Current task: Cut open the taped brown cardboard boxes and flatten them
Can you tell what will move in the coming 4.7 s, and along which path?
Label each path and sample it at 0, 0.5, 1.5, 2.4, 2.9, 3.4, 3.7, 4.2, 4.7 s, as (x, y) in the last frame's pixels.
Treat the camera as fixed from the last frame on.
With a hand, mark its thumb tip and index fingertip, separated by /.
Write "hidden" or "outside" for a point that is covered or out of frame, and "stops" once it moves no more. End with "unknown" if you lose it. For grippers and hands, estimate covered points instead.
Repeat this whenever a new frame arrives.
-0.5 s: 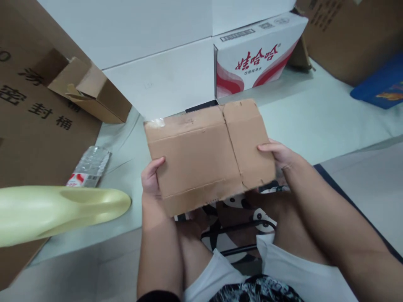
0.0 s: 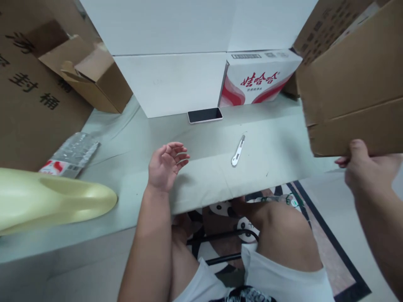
brown cardboard box: (356, 92) (301, 70) hidden hidden hidden hidden hidden hidden hidden
brown cardboard box: (91, 77) (91, 77) (91, 77) (169, 155) (194, 157) (213, 160) (215, 163) (216, 156) (217, 155)
left hand: (167, 145)/(180, 146) (179, 141)/(189, 144) (146, 149)/(141, 152) (99, 159)/(89, 158) (154, 126)/(155, 119) (163, 127)/(172, 120) (158, 132)/(175, 124) (172, 133)/(178, 132) (181, 136)/(177, 131)

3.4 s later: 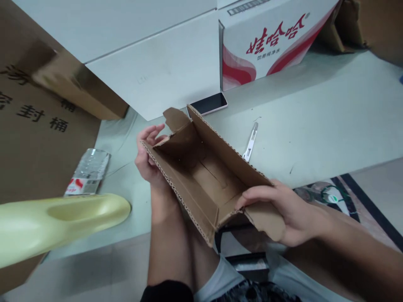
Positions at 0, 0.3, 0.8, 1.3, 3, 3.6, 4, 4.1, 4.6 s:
brown cardboard box: (208, 174) (208, 183) (212, 167) (215, 164) (233, 137) (223, 151) stops
white utility knife: (251, 142) (251, 142) (251, 142) (251, 142) hidden (252, 144) (248, 143) (252, 144) (270, 143)
left hand: (139, 145)/(153, 129) (131, 154)/(157, 135) (150, 150)/(165, 141) (167, 148)/(165, 138) (206, 158)/(215, 173) (222, 183)/(226, 169) (220, 182)/(227, 171) (220, 181)/(226, 171) (229, 192)/(219, 168)
right hand: (258, 225)/(235, 201) (259, 220)/(244, 217) (253, 189)/(264, 172) (246, 180)/(279, 154) (279, 176)/(255, 157) (254, 160)/(245, 148) (258, 163)/(255, 157) (264, 160)/(257, 150) (294, 183)/(289, 176)

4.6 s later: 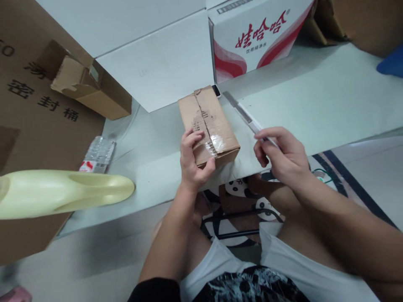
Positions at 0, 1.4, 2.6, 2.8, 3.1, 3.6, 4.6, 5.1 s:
white utility knife: (251, 122) (234, 181) (242, 177) (253, 188) (256, 189) (256, 189) (257, 189) (246, 169)
left hand: (213, 159)/(204, 138) (216, 157)/(209, 149) (217, 155)/(211, 149) (217, 155)/(211, 150) (217, 156)/(211, 149) (222, 157)/(210, 146) (215, 155)/(205, 143) (217, 156)/(207, 144)
right hand: (261, 145)/(256, 139) (233, 178)/(223, 171) (241, 179)/(229, 172) (247, 182)/(233, 176) (249, 184)/(235, 178) unknown

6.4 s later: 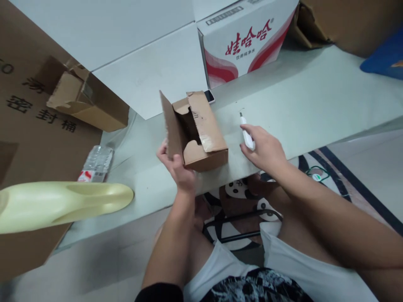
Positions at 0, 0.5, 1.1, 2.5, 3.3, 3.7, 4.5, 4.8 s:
brown cardboard box: (196, 133) (206, 126) (214, 127) (205, 143) (197, 134) (196, 134) outside (299, 20)
left hand: (174, 155)/(170, 142) (173, 152)/(166, 145) (196, 149)/(187, 142) (150, 138)/(170, 141) (170, 136)/(169, 132) (172, 135)/(172, 131) (164, 132)/(175, 123) (157, 131)/(171, 127)

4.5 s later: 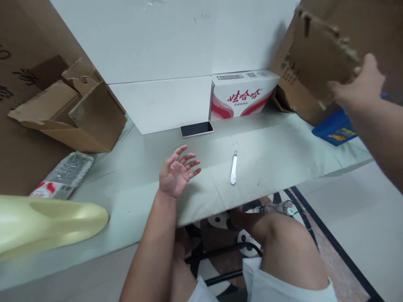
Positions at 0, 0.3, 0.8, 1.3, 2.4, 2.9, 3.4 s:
brown cardboard box: (318, 67) (280, 96) (280, 96) hidden hidden hidden hidden
brown cardboard box: (74, 120) (74, 120) (74, 120) (79, 127) (205, 176) (195, 167) (208, 140)
left hand: (176, 155)/(185, 148) (170, 154)/(182, 151) (128, 167)/(139, 168) (98, 174)/(110, 177) (175, 157)/(174, 145) (163, 155)/(167, 147) (176, 156)/(186, 168)
right hand: (330, 70)/(299, 95) (254, 127)/(250, 133) (173, 153)/(166, 145) (75, 144)/(75, 144) (239, 183)/(227, 177) (240, 166)/(230, 175) (237, 187)/(225, 163)

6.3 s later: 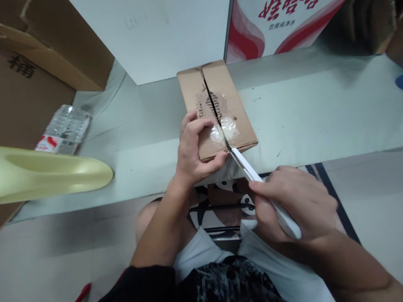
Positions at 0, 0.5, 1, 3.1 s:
brown cardboard box: (216, 112) (213, 107) hidden (187, 101)
white utility knife: (263, 190) (280, 107) (237, 133) hidden
left hand: (228, 158)/(214, 124) (209, 150)/(190, 114) unknown
right hand: (254, 192)/(244, 193) (264, 140)/(265, 120) (226, 163)/(226, 147) (261, 120)/(252, 129)

